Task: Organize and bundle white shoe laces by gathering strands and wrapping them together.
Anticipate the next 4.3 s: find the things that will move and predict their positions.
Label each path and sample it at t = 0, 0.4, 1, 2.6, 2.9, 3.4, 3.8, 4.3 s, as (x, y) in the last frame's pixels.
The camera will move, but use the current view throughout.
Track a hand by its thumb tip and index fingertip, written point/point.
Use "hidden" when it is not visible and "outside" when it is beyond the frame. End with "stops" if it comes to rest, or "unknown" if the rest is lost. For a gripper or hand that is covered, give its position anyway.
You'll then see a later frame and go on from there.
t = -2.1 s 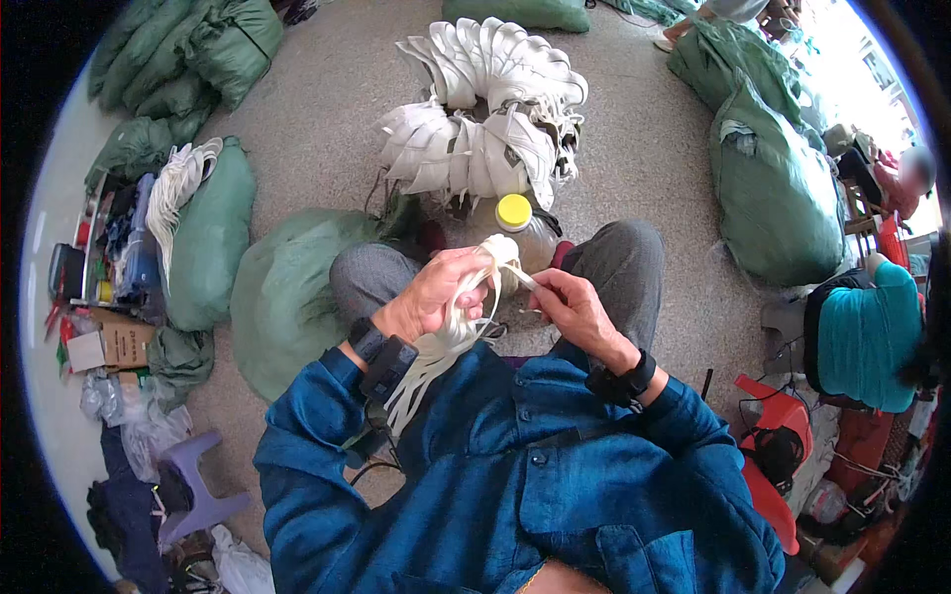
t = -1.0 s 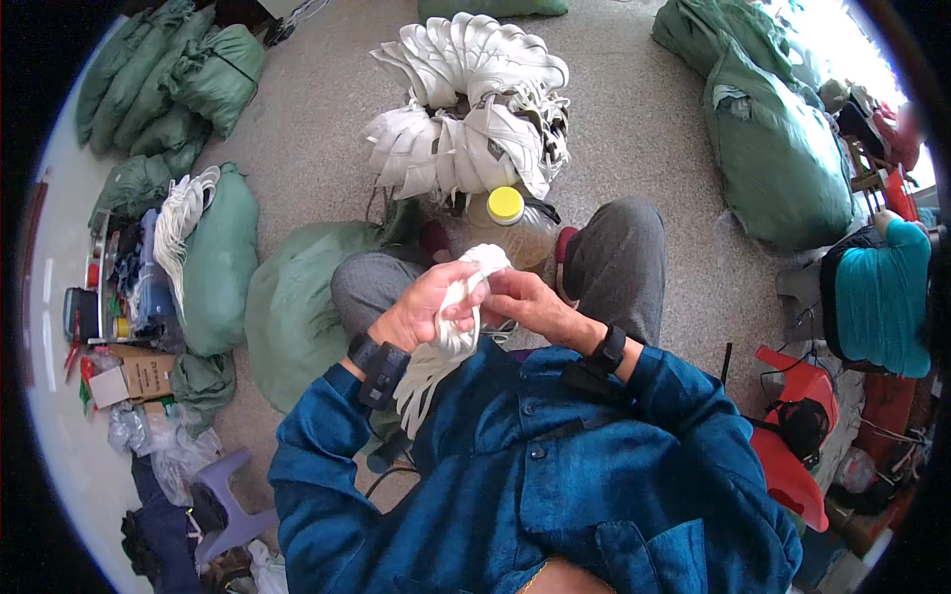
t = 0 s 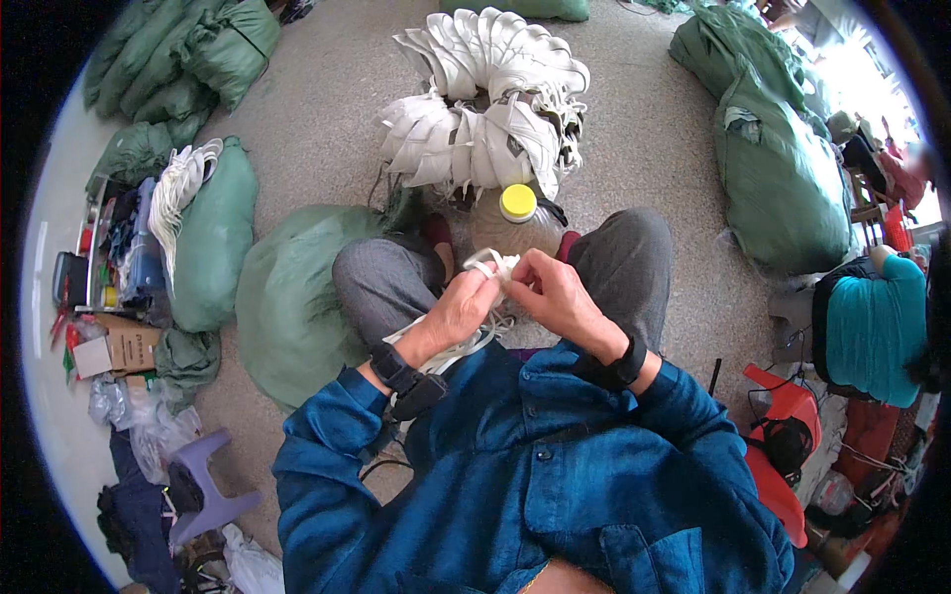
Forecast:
bundle of white shoelaces: (473, 315) (480, 314) (498, 313) (497, 320) (500, 323) (489, 337) (484, 345) (467, 326)
left hand: (494, 287)/(500, 288) (492, 294)/(499, 286) (508, 280)/(512, 301) (513, 282)/(521, 295) (514, 278)/(521, 295) (519, 316)/(521, 332) (521, 348)/(523, 350) (516, 328)/(526, 316)
right hand: (511, 284)/(519, 281) (501, 295)/(513, 290) (516, 283)/(526, 277) (519, 290)/(531, 286) (525, 284)/(526, 282) (524, 336)/(520, 327) (522, 347)/(526, 337) (543, 341)/(547, 342)

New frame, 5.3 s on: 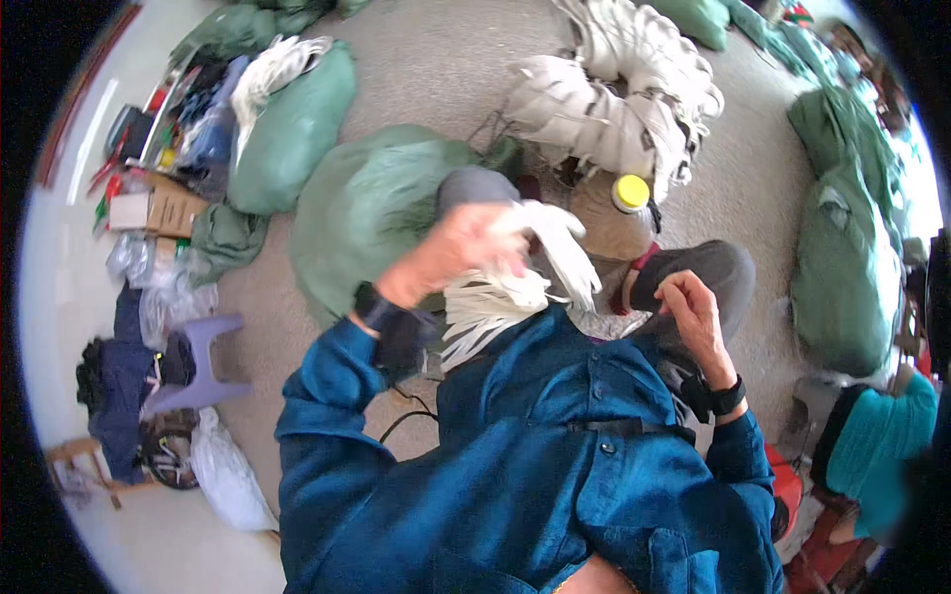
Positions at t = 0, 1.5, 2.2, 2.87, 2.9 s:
bundle of white shoelaces: (508, 282) (354, 273) (331, 248) stops
left hand: (518, 242)/(529, 239) (322, 246)/(314, 232) (423, 200)/(428, 178) (506, 209)/(504, 193) (504, 210)/(502, 194)
right hand: (668, 286)/(663, 290) (659, 278)/(658, 283) (710, 265)/(727, 246) (713, 272)/(727, 254) (712, 273)/(726, 255)

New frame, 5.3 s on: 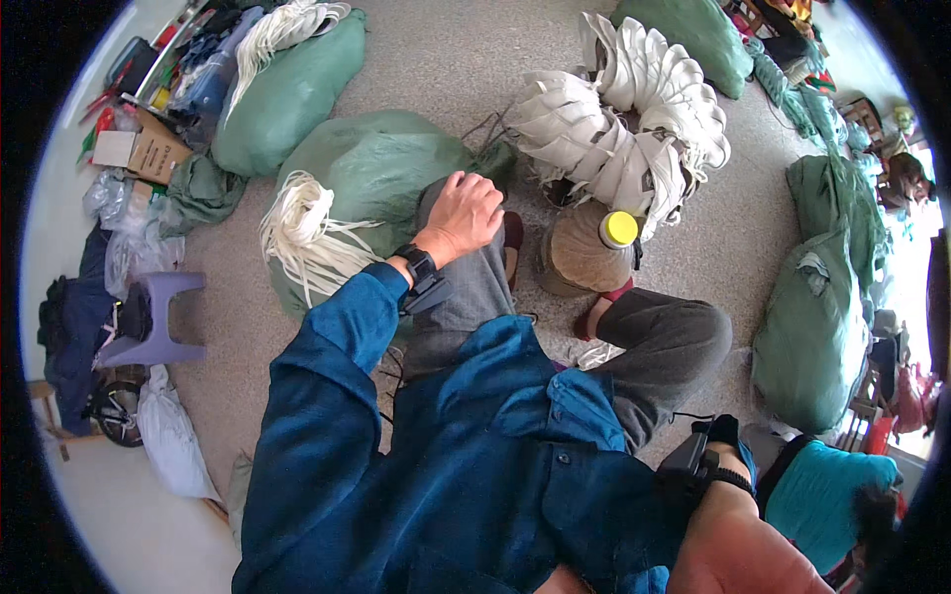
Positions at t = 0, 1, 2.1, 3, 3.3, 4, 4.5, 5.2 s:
left hand: (501, 212)/(494, 203) (501, 212)/(495, 202) (490, 209)/(486, 199) (461, 224)/(465, 209) (483, 262)/(481, 250) (494, 327)/(499, 326) (515, 308)/(528, 301) (435, 189)/(440, 177)

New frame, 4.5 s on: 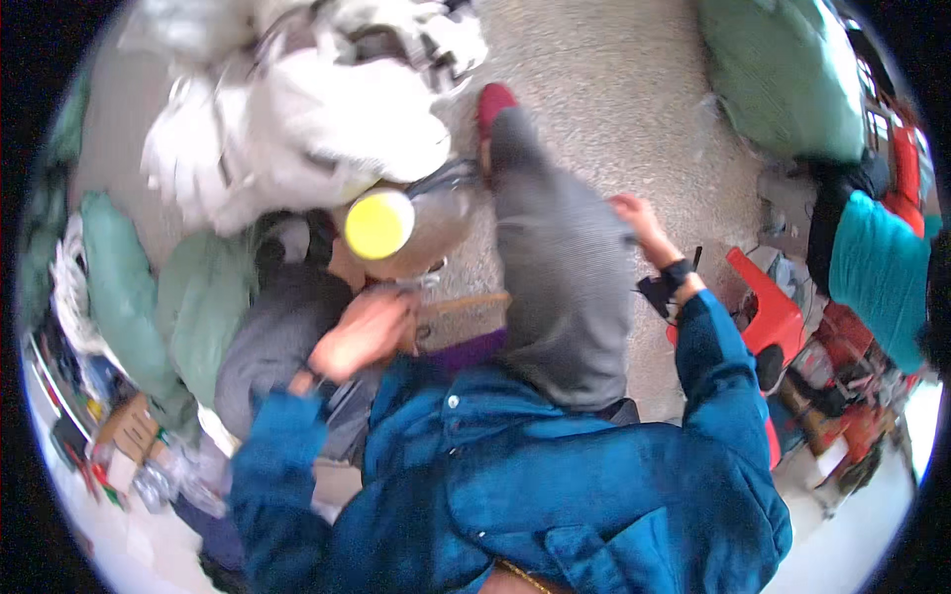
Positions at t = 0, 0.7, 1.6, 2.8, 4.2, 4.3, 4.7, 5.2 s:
single white shoelace: (535, 240) (535, 240) (530, 188) (517, 470) (296, 502) (300, 495) (302, 487) (312, 487)
left hand: (402, 321)/(407, 297) (235, 356)/(226, 339) (244, 357)/(235, 338) (455, 400)/(434, 382) (308, 480)/(304, 459) (319, 470)/(324, 460) (281, 453)/(284, 457) (299, 433)/(300, 435)
right hand: (617, 206)/(610, 205) (536, 233)/(535, 227) (530, 215)/(530, 210) (596, 390)/(571, 396) (308, 461)/(310, 451) (313, 451)/(316, 442) (342, 467)/(348, 459) (276, 483)/(312, 488)

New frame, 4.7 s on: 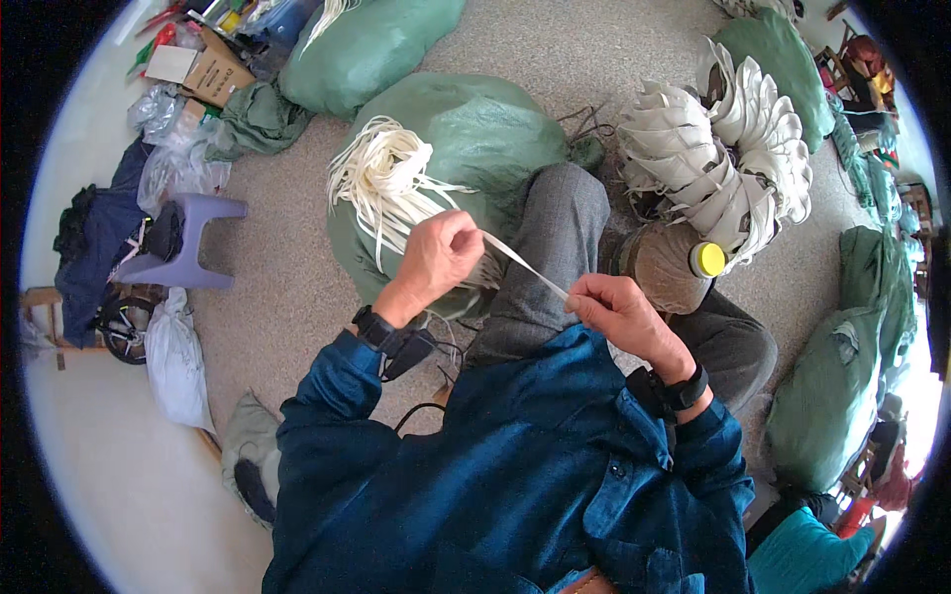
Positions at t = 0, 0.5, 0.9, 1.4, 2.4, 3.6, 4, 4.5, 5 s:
bundle of white shoelaces: (389, 181) (389, 181) (408, 202) (418, 188) (460, 195) stops
single white shoelace: (525, 264) (520, 278) (533, 274) (528, 268) (546, 275) stops
left hand: (477, 234)/(469, 239) (457, 252)/(444, 255) (419, 159)/(420, 143) (474, 169)/(484, 151) (553, 233)/(563, 205) (554, 226)/(554, 215) (554, 233)/(548, 230) (555, 230)/(553, 219) (555, 235)/(552, 222)
right hand: (573, 301)/(572, 304) (627, 233)/(614, 272) (580, 271)/(572, 267) (550, 256)/(541, 256) (566, 242)/(558, 253) (570, 236)/(569, 244) (564, 231)/(558, 241) (565, 238)/(568, 239) (562, 244)/(565, 241)

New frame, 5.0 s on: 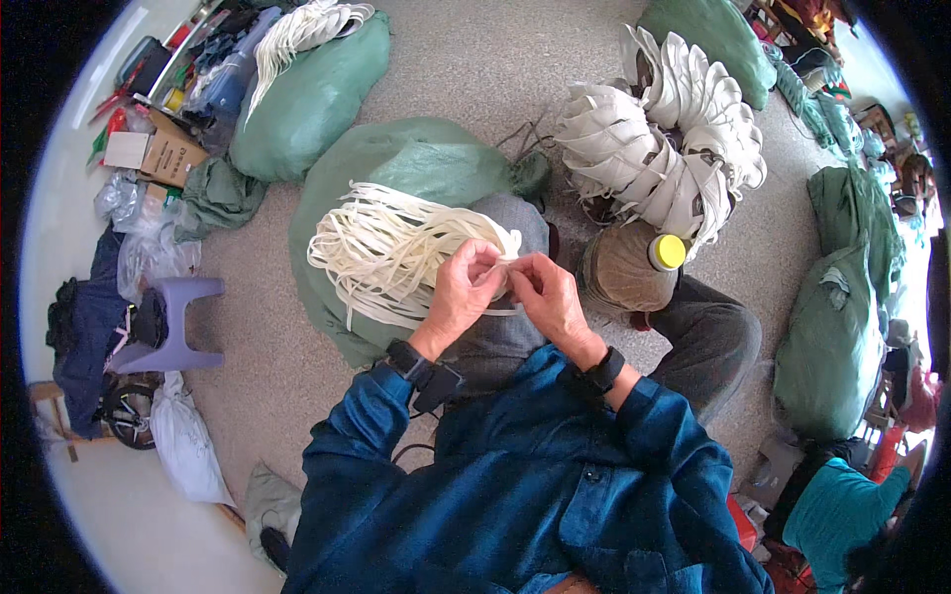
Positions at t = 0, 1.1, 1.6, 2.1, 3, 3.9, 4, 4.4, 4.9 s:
bundle of white shoelaces: (409, 248) (406, 251) (403, 250) (378, 252) (277, 210) (376, 261) (370, 234) stops
single white shoelace: (502, 310) (519, 303) (512, 302) (545, 211) (449, 103) hidden hidden hidden hidden
left hand: (504, 269)/(499, 256) (501, 274)/(495, 266) (511, 278)/(497, 253) (393, 287)/(390, 262) (163, 158)/(174, 140) (358, 195)/(354, 158) (380, 202)/(381, 167) (530, 233)/(542, 217) (546, 250)/(559, 231)
right hand: (513, 276)/(516, 272) (522, 261)/(519, 253) (522, 249)/(520, 241) (725, 154)/(720, 152) (675, 158)/(668, 158) (729, 283)/(720, 283) (737, 290)/(728, 290) (745, 348)/(747, 344) (744, 358)/(748, 352)

